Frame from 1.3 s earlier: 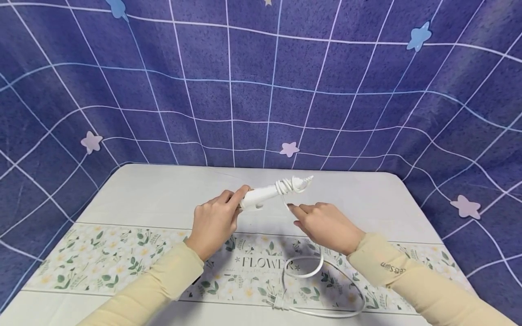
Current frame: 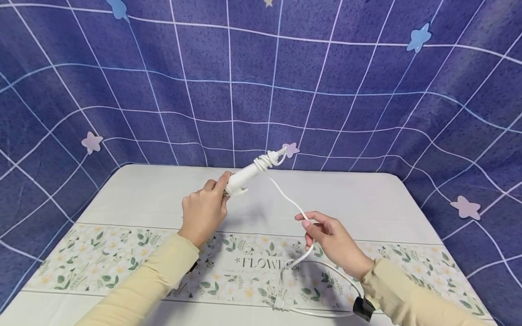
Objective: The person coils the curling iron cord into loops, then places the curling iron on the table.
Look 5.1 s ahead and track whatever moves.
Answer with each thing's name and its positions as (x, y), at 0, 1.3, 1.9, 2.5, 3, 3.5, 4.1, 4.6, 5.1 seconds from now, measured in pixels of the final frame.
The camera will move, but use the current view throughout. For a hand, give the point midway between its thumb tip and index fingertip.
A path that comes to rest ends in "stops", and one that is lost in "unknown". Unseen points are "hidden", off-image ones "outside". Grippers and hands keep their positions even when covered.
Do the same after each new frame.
white curling iron with cord: (241, 178) (253, 207) (263, 214) (264, 215) (265, 210) (262, 198) (264, 198) (256, 195) (255, 189)
left hand: (222, 185) (236, 205) (245, 208) (245, 204) (244, 201) (244, 198) (249, 199) (239, 197) (238, 191)
right hand: (293, 222) (281, 201) (280, 179) (293, 175) (294, 177) (301, 195) (284, 209) (284, 218) (294, 227)

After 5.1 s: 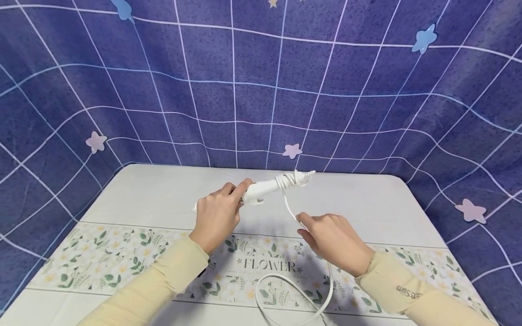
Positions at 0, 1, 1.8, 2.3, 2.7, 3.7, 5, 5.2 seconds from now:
white curling iron with cord: (258, 190) (257, 196) (267, 206) (271, 208) (271, 207) (262, 189) (259, 190) (261, 194)
left hand: (240, 191) (241, 195) (246, 200) (253, 200) (255, 202) (245, 189) (239, 189) (243, 192)
right hand: (296, 228) (284, 222) (291, 176) (295, 173) (296, 185) (291, 215) (297, 222) (296, 213)

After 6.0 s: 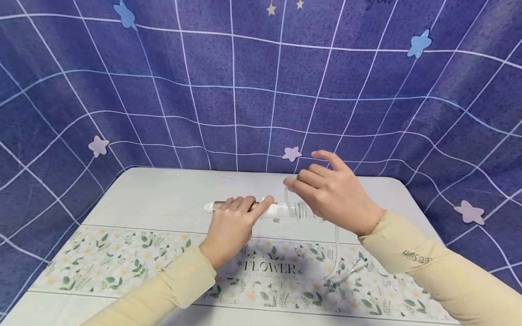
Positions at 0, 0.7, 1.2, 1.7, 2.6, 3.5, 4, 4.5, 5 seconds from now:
white curling iron with cord: (271, 209) (277, 211) (275, 209) (272, 205) (262, 193) (254, 196) (260, 205) (266, 213) (273, 218)
left hand: (254, 206) (258, 208) (255, 202) (255, 203) (246, 195) (237, 197) (245, 206) (250, 210) (253, 211)
right hand: (287, 181) (296, 167) (302, 175) (298, 192) (288, 219) (294, 231) (293, 209) (289, 189) (294, 184)

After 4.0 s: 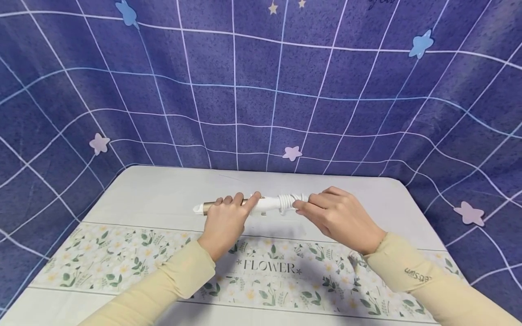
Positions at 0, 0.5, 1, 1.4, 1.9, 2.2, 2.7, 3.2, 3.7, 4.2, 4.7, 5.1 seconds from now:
white curling iron with cord: (260, 204) (266, 212) (273, 217) (276, 212) (273, 206) (269, 199) (261, 198) (262, 195) (261, 195) (263, 201) (267, 212) (275, 222)
left hand: (245, 205) (250, 209) (253, 210) (256, 205) (258, 206) (253, 201) (246, 200) (246, 197) (247, 194) (244, 201) (250, 210) (253, 212)
right hand: (293, 209) (290, 188) (294, 183) (296, 188) (302, 208) (291, 215) (289, 233) (300, 248) (306, 248) (296, 218) (296, 194) (302, 189)

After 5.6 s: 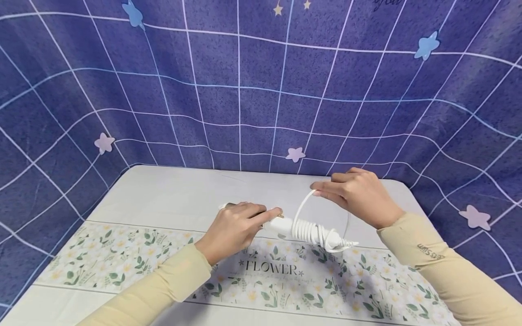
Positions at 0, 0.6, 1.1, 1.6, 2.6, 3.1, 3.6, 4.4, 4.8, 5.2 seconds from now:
white curling iron with cord: (283, 225) (280, 209) (273, 199) (262, 186) (262, 195) (271, 212) (277, 225) (282, 222) (280, 209) (275, 199)
left hand: (266, 214) (264, 207) (256, 200) (245, 189) (246, 194) (252, 211) (257, 219) (259, 211) (263, 202) (260, 199)
right hand: (309, 190) (303, 211) (291, 225) (291, 249) (294, 253) (296, 232) (302, 196) (312, 182) (302, 194) (292, 211)

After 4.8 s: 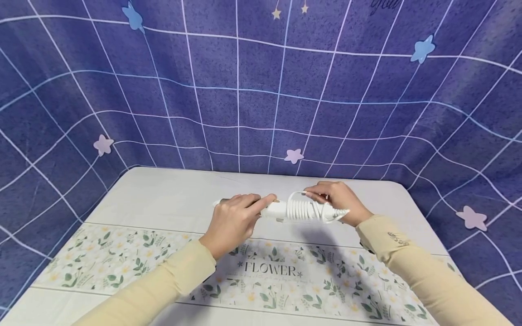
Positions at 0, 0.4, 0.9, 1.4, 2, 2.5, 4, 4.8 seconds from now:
white curling iron with cord: (278, 210) (274, 200) (272, 199) (265, 191) (271, 203) (275, 213) (273, 226) (273, 226)
left hand: (261, 203) (258, 200) (256, 198) (249, 193) (251, 202) (257, 210) (256, 221) (255, 219)
right hand: (301, 195) (290, 212) (284, 230) (288, 246) (293, 228) (299, 211) (292, 211) (293, 220)

